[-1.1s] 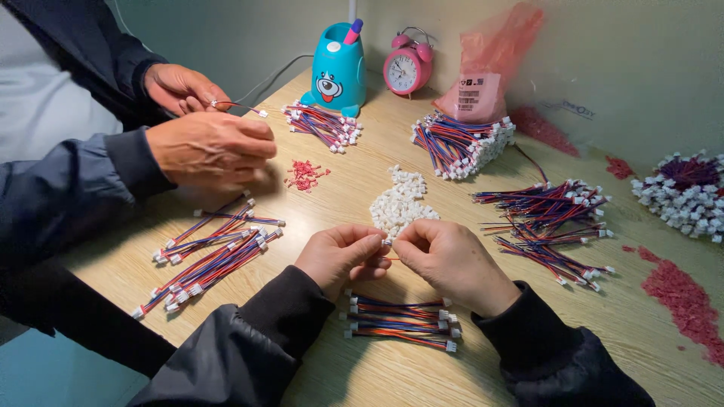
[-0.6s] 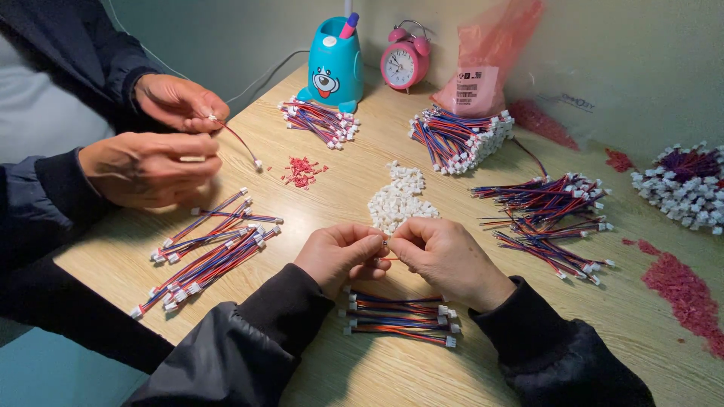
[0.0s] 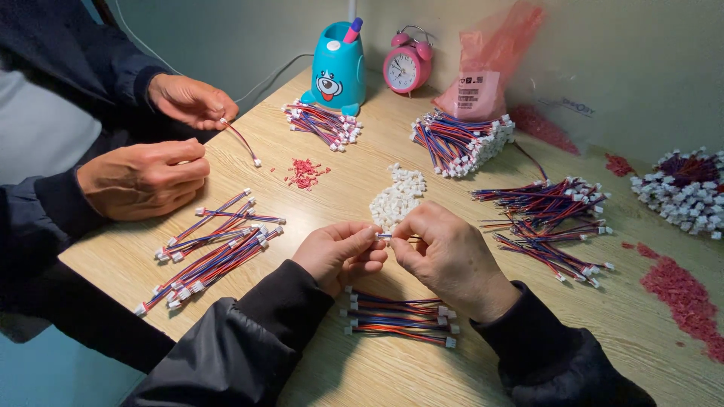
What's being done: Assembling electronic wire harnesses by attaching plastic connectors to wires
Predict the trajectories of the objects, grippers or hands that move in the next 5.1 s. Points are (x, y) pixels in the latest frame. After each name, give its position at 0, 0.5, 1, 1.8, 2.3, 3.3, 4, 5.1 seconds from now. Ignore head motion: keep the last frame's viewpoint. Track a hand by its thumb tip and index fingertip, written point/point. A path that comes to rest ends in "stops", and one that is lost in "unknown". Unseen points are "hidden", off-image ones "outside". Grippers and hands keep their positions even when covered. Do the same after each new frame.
red, blue and orange wire harness with white connectors: (396, 236) (395, 237) (395, 237) (393, 237) (390, 238) (405, 297) stops
red and blue wire set with one white connector: hidden hidden hidden hidden hidden hidden (620, 243) (450, 259)
left hand: (373, 230)/(378, 232) (374, 231)/(379, 234) (374, 231)/(379, 235) (373, 230)/(379, 235) (375, 233)/(378, 234) (379, 306)/(383, 297) (376, 297)/(382, 268) (440, 261)/(444, 258)
right hand: (392, 242)/(395, 245) (394, 241)/(401, 246) (394, 239)/(401, 245) (394, 239)/(402, 247) (389, 242)/(393, 249) (556, 273)/(564, 283) (639, 237)/(656, 267) (457, 262)/(455, 267)

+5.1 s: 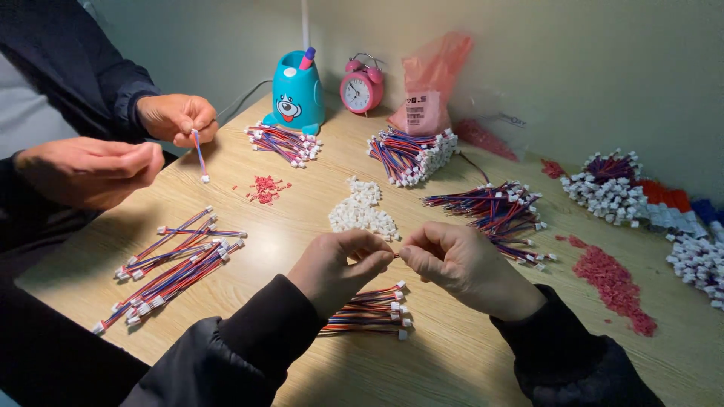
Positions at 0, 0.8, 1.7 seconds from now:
red and blue wire set with one white connector: (396, 254) (366, 255) (361, 240)
left hand: (387, 257)/(391, 254) (356, 258)/(357, 259) (353, 241)/(353, 236)
right hand: (401, 256)/(401, 261) (372, 250)/(370, 249) (375, 242)/(375, 249)

